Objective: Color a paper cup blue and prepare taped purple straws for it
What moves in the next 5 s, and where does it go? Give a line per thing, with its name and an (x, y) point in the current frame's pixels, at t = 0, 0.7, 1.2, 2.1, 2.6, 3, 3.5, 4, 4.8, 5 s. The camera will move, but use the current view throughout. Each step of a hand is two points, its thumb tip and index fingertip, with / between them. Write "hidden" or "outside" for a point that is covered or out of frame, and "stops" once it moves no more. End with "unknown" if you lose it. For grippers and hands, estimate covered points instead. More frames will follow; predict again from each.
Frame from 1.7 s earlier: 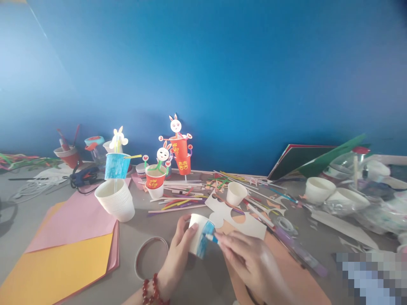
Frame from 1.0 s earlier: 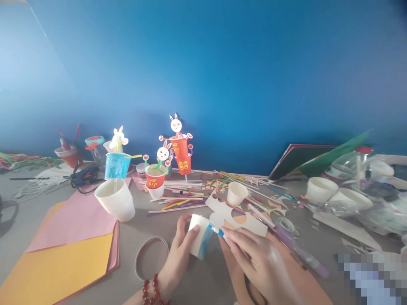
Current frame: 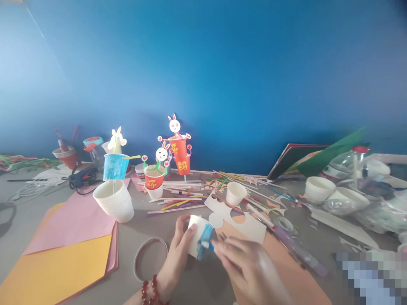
blue marker with white barrel: (212, 248) (212, 251) (221, 232) (216, 246) (215, 247) (215, 247) (223, 236) stops
left hand: (194, 223)/(193, 220) (195, 223)/(193, 220) (195, 222)/(194, 221) (195, 225)/(194, 221) (194, 223)/(194, 220) (193, 224)/(194, 221) (186, 221)/(191, 219) (188, 222)/(192, 220) stops
right hand: (224, 251)/(211, 248) (226, 249)/(213, 246) (229, 244)/(216, 239) (228, 247)/(214, 242) (228, 248)/(215, 245) (227, 246)/(214, 241) (231, 238)/(221, 238) (230, 238)/(219, 232) stops

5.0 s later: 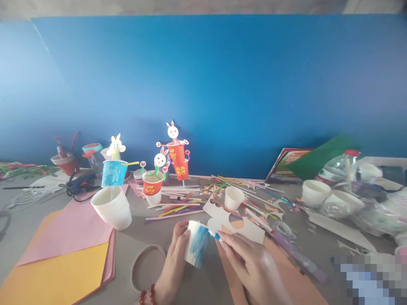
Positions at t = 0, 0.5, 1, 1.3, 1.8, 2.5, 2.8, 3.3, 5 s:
blue marker with white barrel: (220, 239) (208, 268) (208, 266) (212, 258) (205, 280) (207, 277) (208, 279) (213, 259) (228, 247)
left hand: (187, 229)/(190, 227) (186, 227)/(188, 226) (185, 226)/(189, 226) (187, 227)/(188, 226) (189, 229)/(189, 226) (190, 231)/(190, 226) (191, 231)/(190, 227) (194, 233)/(191, 228) (186, 223)/(189, 219)
right hand: (228, 246)/(215, 239) (218, 265)/(206, 262) (217, 270)/(205, 269) (220, 263)/(206, 258) (216, 273)/(205, 272) (218, 271)/(206, 271) (218, 271)/(207, 271) (222, 266)/(210, 265) (236, 247)/(220, 240)

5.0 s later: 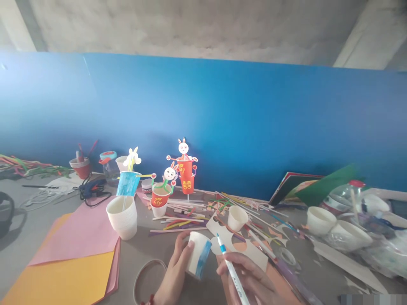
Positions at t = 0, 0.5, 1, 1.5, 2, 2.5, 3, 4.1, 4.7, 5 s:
blue marker with white barrel: (231, 269) (222, 266) (219, 264) (216, 263) (206, 288) (217, 255) (216, 261) (213, 265) (217, 256) (218, 255)
right hand: (240, 271)/(223, 262) (228, 267)/(219, 251) unknown

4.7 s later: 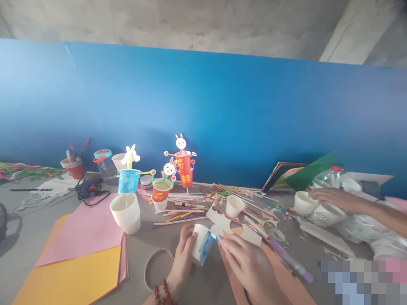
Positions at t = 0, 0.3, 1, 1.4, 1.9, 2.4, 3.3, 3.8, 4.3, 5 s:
blue marker with white barrel: (219, 241) (220, 240) (216, 251) (212, 261) (221, 241) (214, 260) (217, 273) (219, 265) stops
right hand: (228, 252)/(215, 246) (228, 251)/(215, 247) (228, 256)/(214, 252) (225, 258)/(212, 256) (228, 253)/(215, 250) (226, 259)/(214, 258) (222, 272)/(211, 269) (223, 269)/(213, 266) (223, 273)/(211, 268) (222, 273)/(212, 268)

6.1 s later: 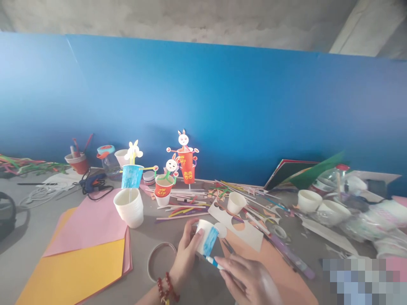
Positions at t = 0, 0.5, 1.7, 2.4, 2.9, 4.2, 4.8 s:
blue marker with white barrel: (222, 268) (221, 262) (225, 258) (217, 266) (220, 246) (224, 237) (231, 245)
right hand: (225, 268)/(215, 262) (225, 266)/(214, 261) (228, 260)/(218, 254) (223, 261)/(214, 257) (224, 253)/(215, 250) (227, 243)/(219, 239) (234, 247)/(227, 245)

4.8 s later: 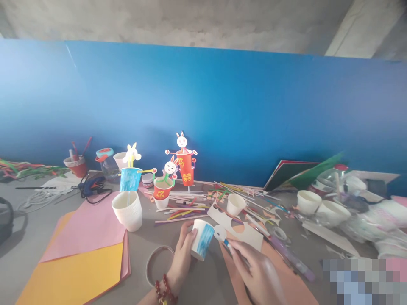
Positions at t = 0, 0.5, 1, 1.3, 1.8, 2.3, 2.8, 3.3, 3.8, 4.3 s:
blue marker with white barrel: (230, 247) (227, 247) (221, 239) (218, 256) (217, 256) (212, 277) (219, 248) (215, 257) (213, 271) (219, 246)
right hand: (233, 250)/(226, 247) (230, 248)/(224, 246) (227, 245)/(217, 240) (223, 258)/(212, 251) (224, 264)/(212, 258) (221, 269)/(211, 266) (225, 258)/(214, 256) (223, 260)/(213, 260) (221, 267)/(213, 270) (226, 254)/(218, 259)

